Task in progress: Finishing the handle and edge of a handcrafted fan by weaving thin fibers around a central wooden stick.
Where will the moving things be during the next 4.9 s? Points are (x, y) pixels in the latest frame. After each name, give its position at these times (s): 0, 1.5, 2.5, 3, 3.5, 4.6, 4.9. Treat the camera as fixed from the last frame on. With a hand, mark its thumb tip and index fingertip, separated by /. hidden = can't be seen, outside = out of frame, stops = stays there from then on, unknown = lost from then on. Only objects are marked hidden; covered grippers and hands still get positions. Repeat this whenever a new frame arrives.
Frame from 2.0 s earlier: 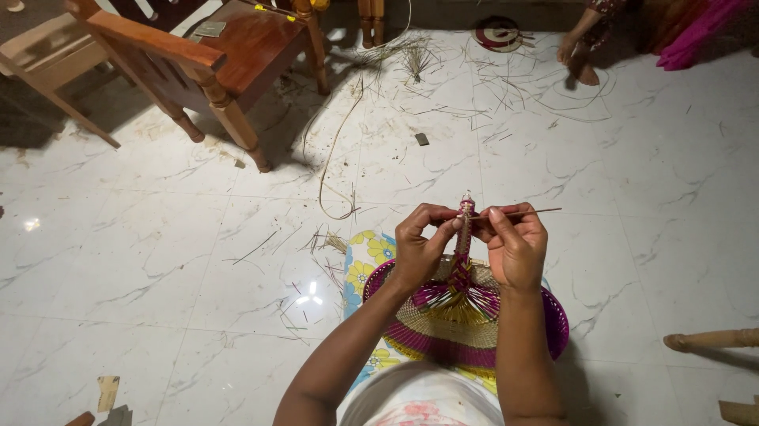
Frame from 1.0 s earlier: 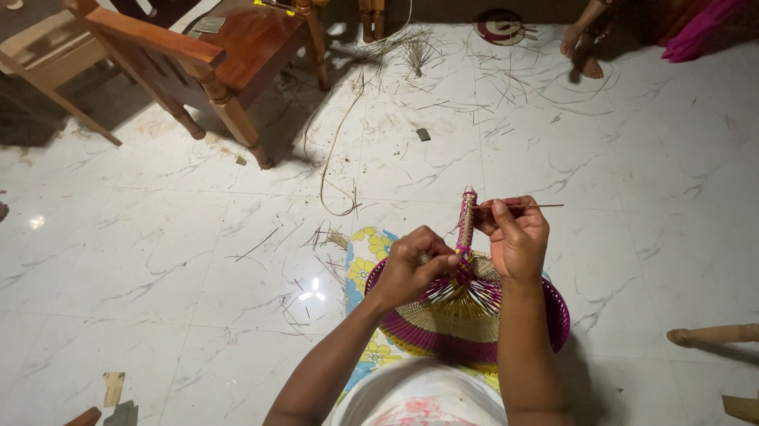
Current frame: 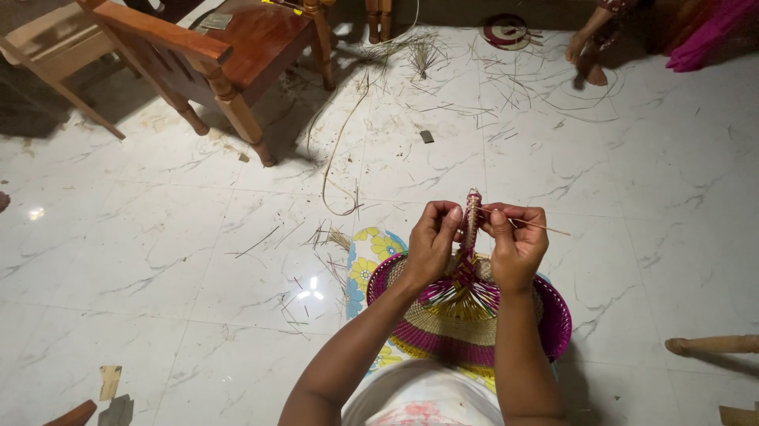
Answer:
thin wooden needle stick: (527, 222) (518, 213) (507, 210) (507, 208) (506, 207) (509, 209) (512, 210)
left hand: (458, 209)/(460, 209) (461, 211)/(462, 211) (460, 217)/(456, 213) (453, 217)/(449, 216) stops
right hand: (497, 210)/(506, 213) (494, 206)/(502, 208) (488, 204)/(493, 207) stops

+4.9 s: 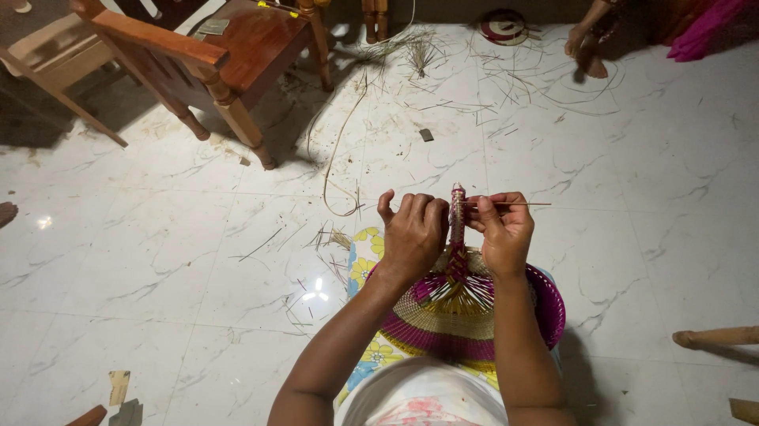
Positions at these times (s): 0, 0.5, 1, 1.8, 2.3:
thin wooden needle stick: (508, 204) (493, 198) (494, 198) (497, 195) (485, 188)
left hand: (440, 208)/(441, 210) (441, 208)/(439, 209) (442, 209)/(441, 209) (462, 211)/(457, 211) (455, 202)/(451, 203)
right hand: (485, 197)/(492, 200) (478, 194)/(482, 195) (479, 195)/(483, 196) (484, 201)/(488, 202) (463, 205)/(467, 203)

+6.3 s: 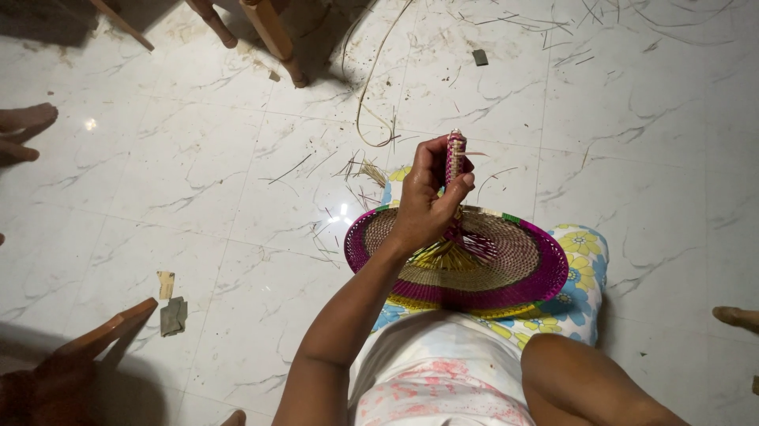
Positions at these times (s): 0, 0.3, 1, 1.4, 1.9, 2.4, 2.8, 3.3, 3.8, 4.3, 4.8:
woven purple and yellow hand fan: (455, 246) (447, 249) (449, 246) (439, 245) (440, 243) (440, 241) (486, 230) (516, 277) (491, 270) (461, 273) (426, 296)
thin wooden needle stick: hidden hidden (572, 164) (508, 148) (504, 147) (488, 137) (533, 103) (526, 156) (487, 158) (478, 181) (443, 217)
left hand: (468, 176)/(456, 139) (476, 169)/(462, 143) (441, 147)/(468, 140) (420, 141)/(447, 138) (420, 141)/(435, 131) (448, 161)/(436, 145) (480, 147)/(464, 128) (489, 180)/(477, 166) (427, 177)/(431, 158) (406, 220)/(410, 210) (381, 243)/(380, 236)

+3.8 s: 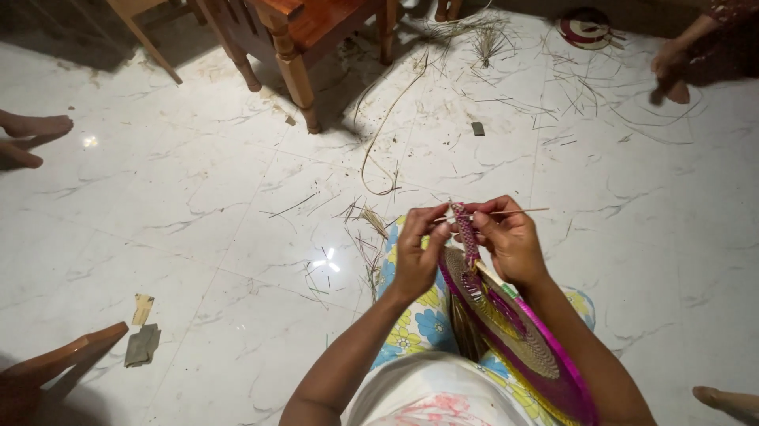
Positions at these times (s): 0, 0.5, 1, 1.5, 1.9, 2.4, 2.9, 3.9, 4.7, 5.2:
woven purple and yellow hand fan: (498, 314) (476, 310) (441, 330) (443, 333) (440, 332) (447, 323) (445, 324) (435, 327) (438, 329) (451, 336)
thin wooden needle stick: (498, 213) (494, 230) (459, 259) (463, 257) (461, 255) (466, 249) (465, 253) (463, 247) (477, 239) hidden
left hand: (446, 223)/(451, 207) (431, 257)/(436, 248) (406, 275)/(406, 269) (398, 273)/(395, 262) (396, 271)/(395, 265) (393, 257)/(388, 253) (396, 258)/(391, 255) (388, 266)/(388, 261) (405, 275)/(410, 252) (415, 269)/(417, 250)
right hand: (476, 211)/(483, 209) (462, 238)/(471, 234) (426, 257)/(433, 256) (433, 257)/(436, 257) (434, 255)/(433, 254) (441, 250)/(433, 249) (440, 253)/(436, 252) (447, 252)/(433, 258) (465, 253)/(460, 241) (415, 261)/(425, 261)

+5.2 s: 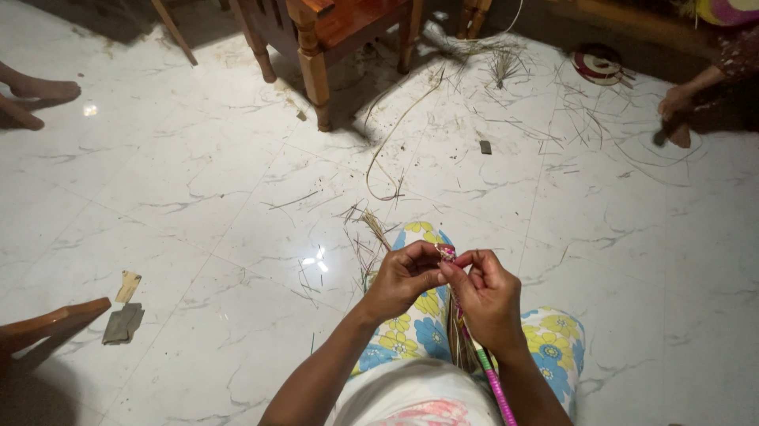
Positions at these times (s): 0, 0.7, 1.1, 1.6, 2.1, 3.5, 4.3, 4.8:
woven purple and yellow hand fan: (477, 346) (484, 352) (476, 350) (453, 341) (463, 306) (429, 309) (429, 308) (426, 296)
thin wooden needle stick: hidden hidden (581, 263) (573, 297) (546, 317) (520, 308) stops
left hand: (447, 276)/(449, 257) (459, 278)/(460, 255) (455, 289)/(456, 266) (427, 250)/(427, 234) (537, 248)/(528, 214) (510, 266)/(507, 233) (505, 261)/(501, 226) (500, 238)/(486, 204)
right hand: (446, 268)/(455, 269) (467, 263)/(476, 261) (550, 249)/(550, 261) (568, 297)/(550, 297) (547, 325)/(534, 323) (522, 315)/(515, 316) stops

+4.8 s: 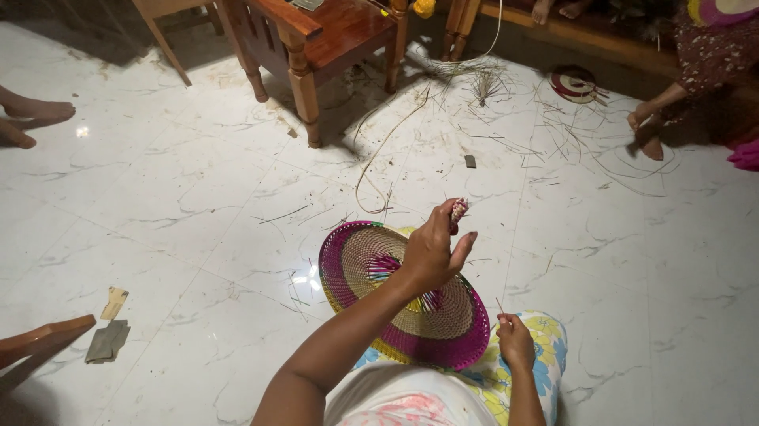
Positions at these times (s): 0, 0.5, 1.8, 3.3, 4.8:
woven purple and yellow hand fan: (404, 291) (401, 287) (439, 251) (401, 283) (393, 274)
thin wooden needle stick: (502, 310) (501, 309) (572, 340) hidden hidden
left hand: (471, 234)/(458, 203) (454, 217)/(447, 201) (376, 221)/(375, 212) (321, 245)/(320, 238) (304, 216)/(300, 211)
right hand: (504, 316)/(497, 319) (504, 316)/(497, 318) (571, 341)/(574, 336) outside outside

